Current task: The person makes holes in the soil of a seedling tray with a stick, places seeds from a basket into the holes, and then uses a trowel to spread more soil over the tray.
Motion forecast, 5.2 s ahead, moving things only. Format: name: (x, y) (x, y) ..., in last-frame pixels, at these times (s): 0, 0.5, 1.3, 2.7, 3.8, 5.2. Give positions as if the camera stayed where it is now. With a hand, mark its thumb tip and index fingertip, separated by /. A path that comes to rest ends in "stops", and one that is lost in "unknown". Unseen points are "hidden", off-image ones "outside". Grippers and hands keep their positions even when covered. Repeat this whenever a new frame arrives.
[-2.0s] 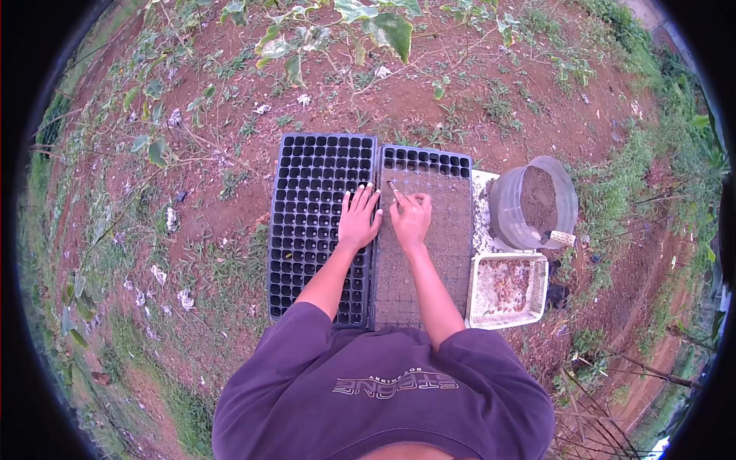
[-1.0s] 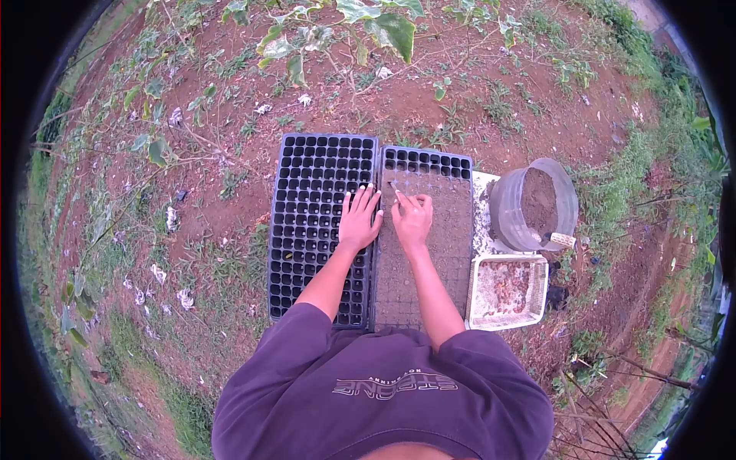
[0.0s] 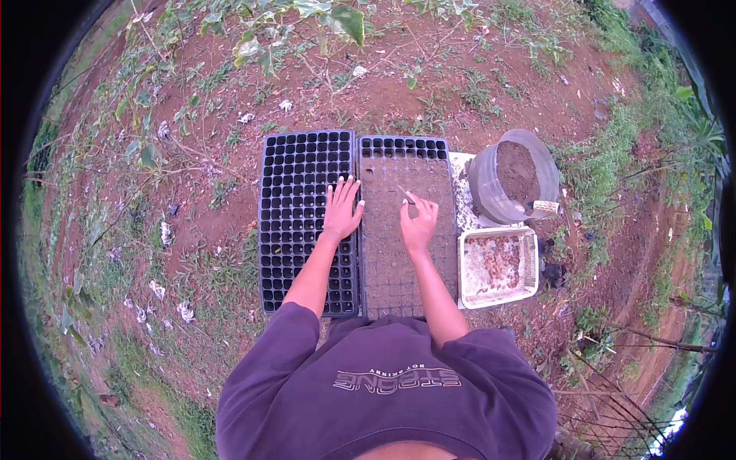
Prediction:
small wooden stick: (406, 192) (446, 231) (480, 259) stops
left hand: (362, 203)/(358, 182) (414, 248)/(416, 230) (465, 283)/(462, 259) (496, 282)/(489, 263) (493, 281)/(485, 266) (472, 274)/(476, 259)
right hand: (405, 203)/(409, 193) (447, 240)/(452, 234) (504, 279)/(505, 270) (523, 272)/(521, 267) (510, 257)/(510, 256) (506, 260)/(510, 255)

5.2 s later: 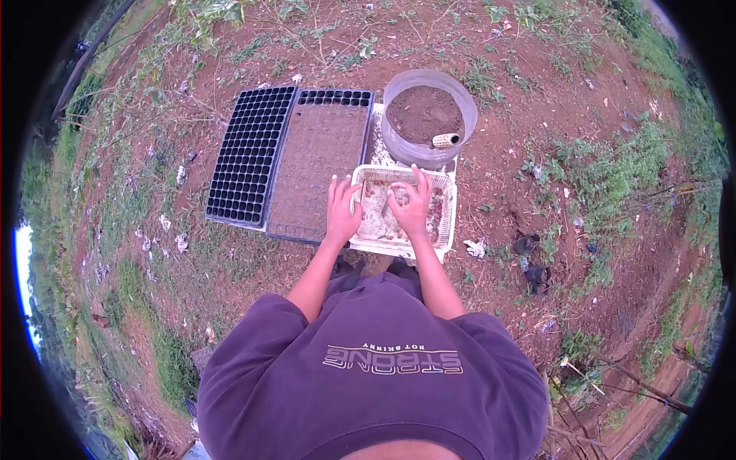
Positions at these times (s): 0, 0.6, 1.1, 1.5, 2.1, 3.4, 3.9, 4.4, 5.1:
small wooden stick: (366, 192) (366, 192) (366, 192) (366, 192) (366, 192) (366, 192) (366, 192) (366, 192) (388, 193)
small brown seed: (390, 190) (301, 145) (300, 121) (301, 115) stops
left hand: (355, 203)/(358, 186) (271, 158)/(272, 146) (288, 133)/(288, 120) unknown
right hand: (391, 193)/(396, 187) (301, 149)/(304, 144) (300, 124)/(303, 120) (304, 118)/(305, 113) (300, 124)/(301, 114) (304, 148)/(305, 136) (357, 182)/(361, 171) (387, 205)/(396, 205) (384, 195)/(390, 193)

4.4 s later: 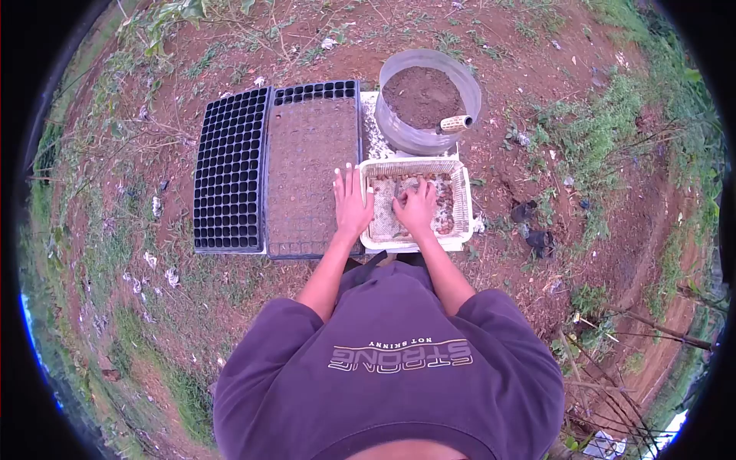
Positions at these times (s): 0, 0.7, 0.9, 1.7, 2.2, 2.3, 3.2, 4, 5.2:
small wooden stick: (396, 193) (396, 187) (379, 183) (290, 145) (287, 133) (285, 131) (281, 122) (277, 125) (289, 110)
left hand: (369, 192)/(355, 167) (367, 191)/(359, 171) (353, 191)/(347, 170) (269, 161)/(261, 144) (270, 149)/(268, 131) unknown
right hand: (395, 200)/(404, 198) (392, 190)/(397, 186) (377, 183)/(381, 180) (299, 149)/(297, 143) (296, 135)/(294, 131) (294, 133)/(292, 129) (292, 124)/(288, 120) (287, 127)/(284, 122) (294, 116)/(296, 111)

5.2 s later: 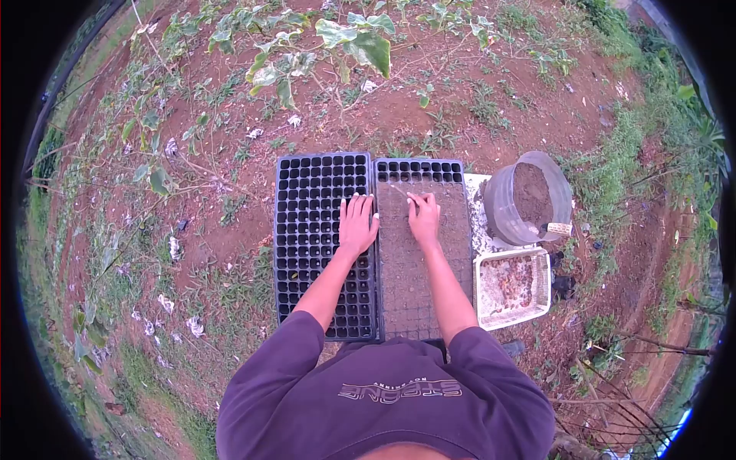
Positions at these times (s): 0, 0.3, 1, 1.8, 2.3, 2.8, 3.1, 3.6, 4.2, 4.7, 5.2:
right hand: (410, 201)/(410, 194) (402, 194)/(402, 188) (388, 187)/(389, 182) (392, 195)/(392, 188) stops

